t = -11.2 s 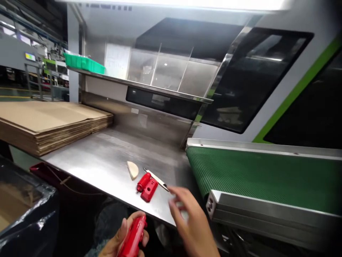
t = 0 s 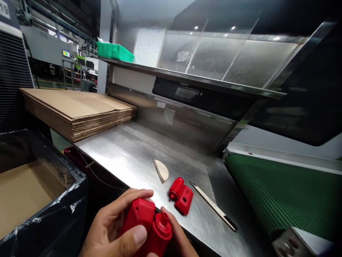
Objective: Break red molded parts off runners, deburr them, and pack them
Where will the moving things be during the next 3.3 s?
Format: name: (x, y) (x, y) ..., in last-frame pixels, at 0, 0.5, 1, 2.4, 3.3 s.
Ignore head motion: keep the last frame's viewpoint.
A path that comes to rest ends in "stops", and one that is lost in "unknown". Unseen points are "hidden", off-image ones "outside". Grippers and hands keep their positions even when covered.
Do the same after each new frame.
red molded plastic housing: hidden hidden (135, 216) (147, 172) (146, 169)
beige half-round block: (161, 171) (161, 171) (161, 171) (158, 175) (152, 163)

